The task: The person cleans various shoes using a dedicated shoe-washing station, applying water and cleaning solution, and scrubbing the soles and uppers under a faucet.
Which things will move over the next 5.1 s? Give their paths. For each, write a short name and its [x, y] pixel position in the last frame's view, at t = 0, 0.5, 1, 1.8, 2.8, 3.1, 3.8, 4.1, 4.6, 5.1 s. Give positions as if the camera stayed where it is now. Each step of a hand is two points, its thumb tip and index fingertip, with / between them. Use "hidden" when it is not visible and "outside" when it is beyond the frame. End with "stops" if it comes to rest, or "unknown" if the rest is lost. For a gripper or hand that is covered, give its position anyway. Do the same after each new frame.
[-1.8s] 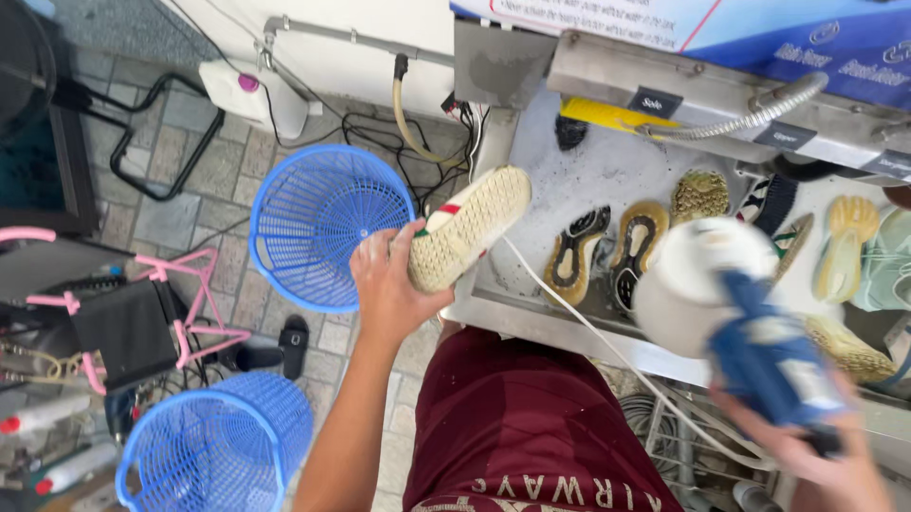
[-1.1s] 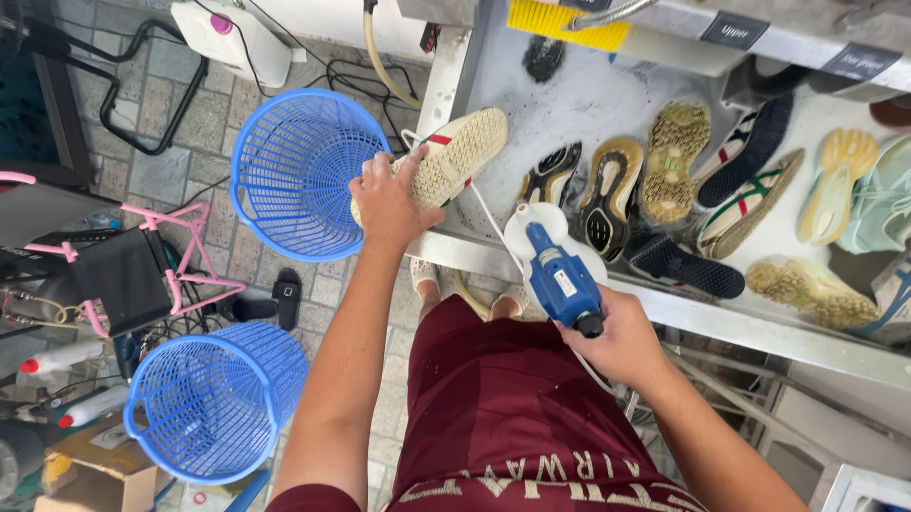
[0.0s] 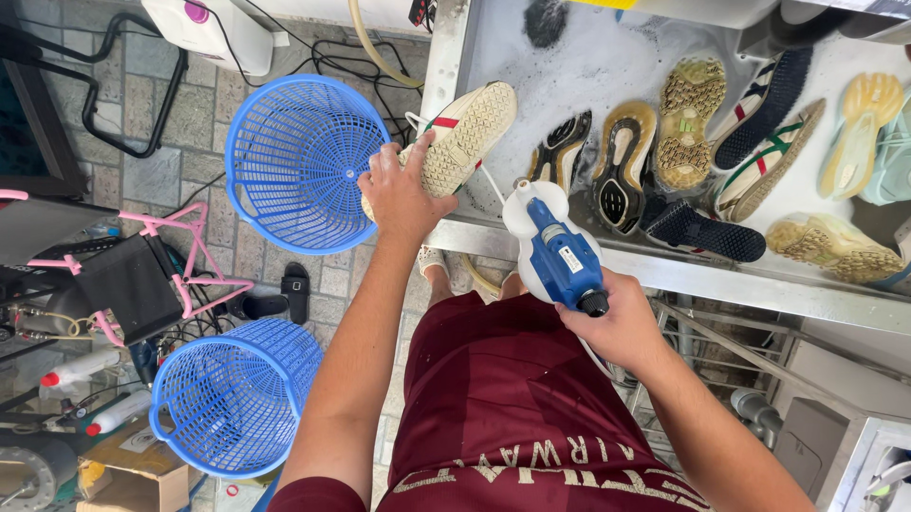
cream sneaker with green and red stripes: [450, 146] [451, 146] [452, 144] [453, 144] [454, 144] [455, 144] [454, 120] stops
blue spray gun with white bottle: [558, 256] [557, 248] [552, 253] [558, 250] [553, 250] [553, 249] [544, 251] [544, 254] [543, 250] [532, 260]
left hand: [448, 204]/[429, 134] [448, 204]/[429, 135] [448, 203]/[428, 131] [449, 203]/[429, 132] [450, 200]/[405, 129] [442, 215]/[384, 150] [452, 202]/[386, 141] stops
right hand: [561, 310]/[564, 290] [560, 303]/[561, 282] [557, 306]/[559, 285] [559, 306]/[564, 290] [558, 307]/[562, 290] [560, 308]/[559, 287] [552, 310]/[555, 290] [548, 309]/[552, 299] [548, 309]/[554, 301] [542, 317]/[542, 300]

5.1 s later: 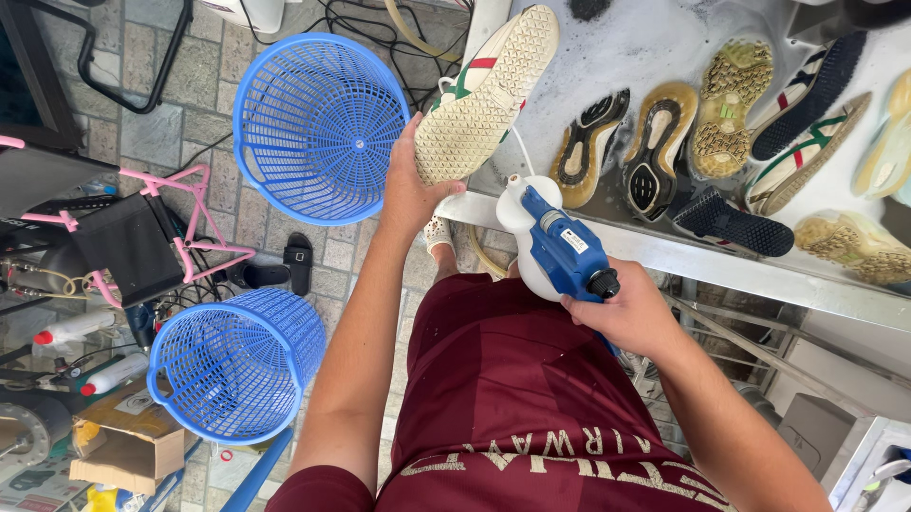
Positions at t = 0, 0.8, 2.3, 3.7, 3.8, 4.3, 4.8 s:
cream sneaker with green and red stripes: [487, 97] [424, 168] [613, 53] [700, 48] [690, 60] [693, 78] [686, 76]
blue spray gun with white bottle: [561, 246] [642, 160] hidden hidden hidden hidden hidden
left hand: [467, 192]/[416, 113] [355, 181]/[370, 153] [517, 39]/[539, 38] [644, 34]/[624, 18] [636, 46]/[626, 10] [623, 39]/[613, 17] [629, 43]/[631, 33]
right hand: [567, 304]/[568, 287] [587, 239]/[598, 207] outside [781, 4]/outside [778, 5]/[731, 2] [770, 17]/[726, 10] [765, 18]/[714, 15]

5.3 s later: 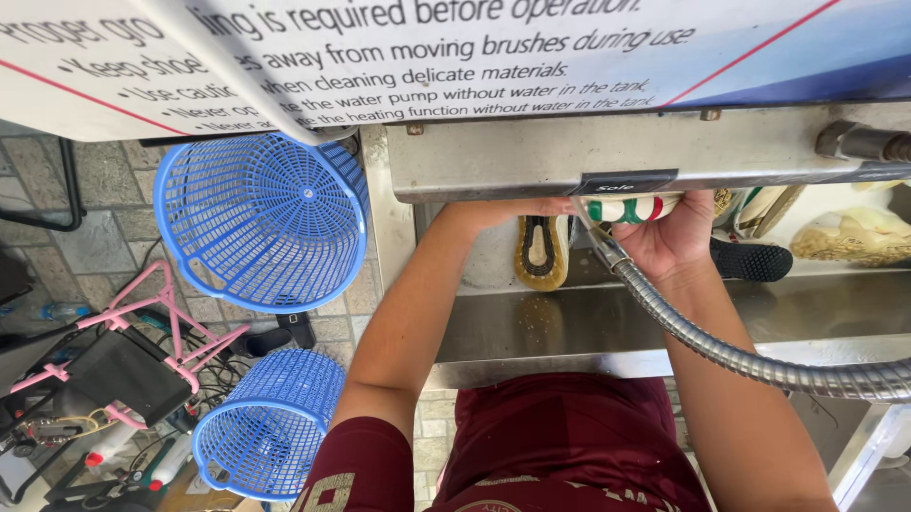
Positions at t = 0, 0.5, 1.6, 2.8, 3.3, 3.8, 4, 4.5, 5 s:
cream sneaker with green and red stripes: [615, 209] [601, 206] [577, 197] [580, 197] [521, 212] [517, 218] [517, 218] [546, 204] [551, 204]
left hand: [562, 208]/[561, 142] [559, 191]/[550, 127] [565, 178]/[549, 129] [547, 194]/[540, 149] [521, 148]/[517, 124] [524, 149]/[514, 124] [527, 148]/[517, 117] [532, 155]/[522, 127] [533, 153]/[524, 130]
right hand: [691, 152]/[644, 146] [679, 152]/[632, 146] [697, 130]/[626, 119] [682, 131]/[610, 128] [673, 134]/[608, 138] [672, 137]/[610, 142] [679, 137]/[613, 139] [681, 138]/[617, 134] [684, 140]/[621, 136]

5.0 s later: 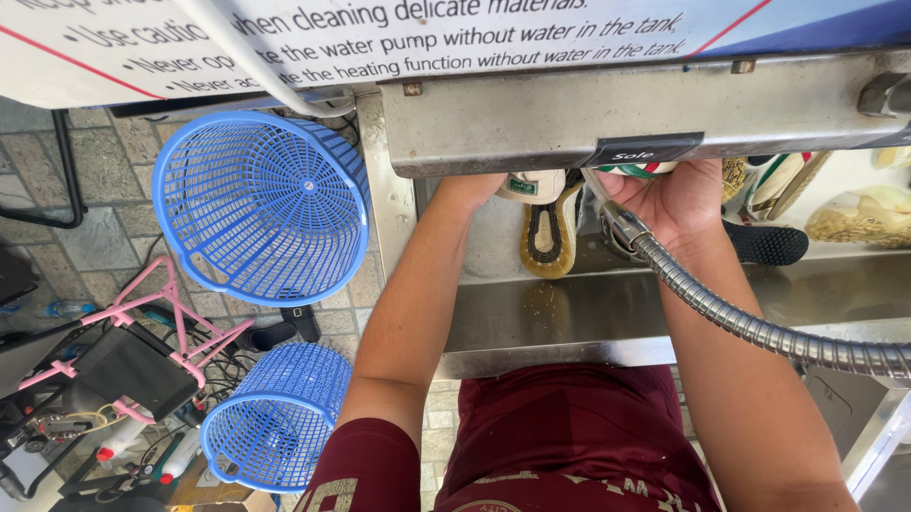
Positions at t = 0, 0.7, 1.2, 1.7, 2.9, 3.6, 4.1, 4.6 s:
cream sneaker with green and red stripes: [555, 182] [596, 177] [594, 183] [620, 217] [588, 206] [545, 178] [540, 182] [541, 194]
left hand: [535, 128]/[525, 104] [548, 174]/[540, 122] [544, 200]/[537, 162] [520, 269]/[510, 192] [520, 219]/[524, 170] [463, 125]/[473, 107] [451, 120]/[471, 105] [485, 153]/[489, 118]
right hand: [700, 105]/[630, 104] [701, 122]/[640, 113] [685, 163]/[653, 132] [703, 233]/[666, 206] [651, 179]/[589, 160] [629, 106]/[580, 93] [632, 108]/[578, 96] [651, 128]/[596, 113]

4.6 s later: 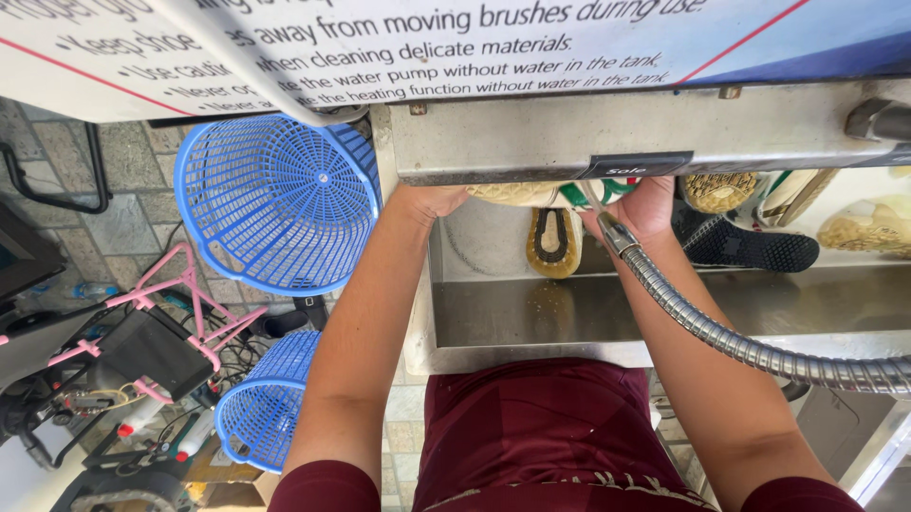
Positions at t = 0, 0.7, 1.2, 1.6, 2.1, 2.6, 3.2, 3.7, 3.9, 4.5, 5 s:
cream sneaker with green and red stripes: [552, 193] [561, 194] [578, 188] [590, 189] [590, 192] [592, 197] [592, 220] [659, 258] [635, 238] [552, 175] [550, 176]
left hand: [498, 153]/[503, 117] [495, 145]/[501, 120] [504, 132]/[508, 105] [476, 115]/[496, 96] [459, 109]/[489, 95] [465, 121]/[492, 101] [524, 244]/[534, 173] [576, 252]/[547, 238] [527, 211]/[524, 205] [475, 103]/[465, 72] [411, 82]/[449, 65]
right hand: [663, 132]/[609, 115] [660, 140]/[619, 120] [656, 135]/[618, 118] [665, 124]/[609, 112] [661, 134]/[606, 122] [664, 132]/[618, 115] [671, 213]/[639, 166] [683, 293]/[658, 191] [664, 259]/[625, 186] [634, 124]/[596, 107] [651, 111]/[584, 88]

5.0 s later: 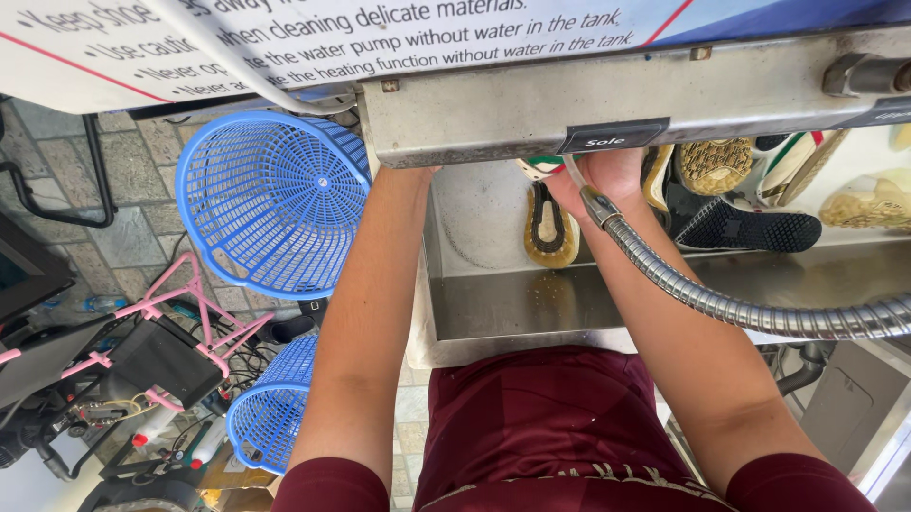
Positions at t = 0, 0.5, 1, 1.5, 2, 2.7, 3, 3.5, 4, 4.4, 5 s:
cream sneaker with green and red stripes: [538, 166] [540, 175] [534, 175] [546, 180] [548, 181] [564, 169] [533, 173] [614, 214] [635, 248] [618, 220] [542, 155]
left hand: [395, 78]/[432, 60] [396, 88]/[439, 65] [422, 103]/[446, 84] [412, 97]/[445, 75] [412, 99]/[447, 78] [412, 74]/[452, 59] [456, 105]/[468, 89] [536, 287]/[524, 188] [565, 307]/[559, 215] [564, 290]/[537, 189] [504, 167]/[493, 122]
right hand: [633, 93]/[566, 74] [626, 106]/[561, 83] [636, 102]/[561, 82] [629, 105]/[563, 92] [652, 104]/[572, 82] [639, 99]/[586, 94] [618, 137]/[589, 117] [616, 249]/[596, 198] [660, 225]/[725, 169] [644, 185]/[717, 143] [595, 124]/[652, 84]

